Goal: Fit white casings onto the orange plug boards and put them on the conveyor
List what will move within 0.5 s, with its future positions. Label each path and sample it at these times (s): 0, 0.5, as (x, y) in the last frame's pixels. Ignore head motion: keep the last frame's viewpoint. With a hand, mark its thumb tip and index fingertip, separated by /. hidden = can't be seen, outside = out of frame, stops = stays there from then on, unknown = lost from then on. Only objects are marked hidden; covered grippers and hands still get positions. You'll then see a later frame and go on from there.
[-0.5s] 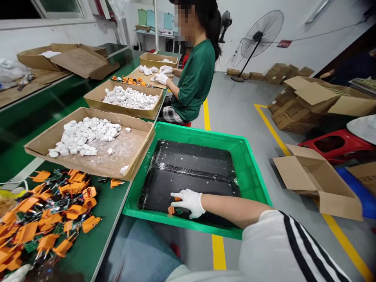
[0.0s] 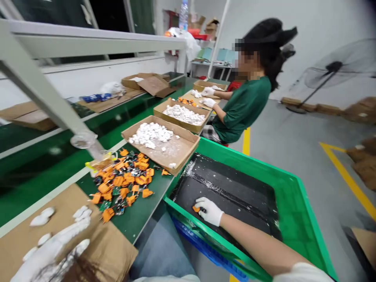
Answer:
right hand: (201, 214)/(192, 211) (136, 169)/(132, 163)

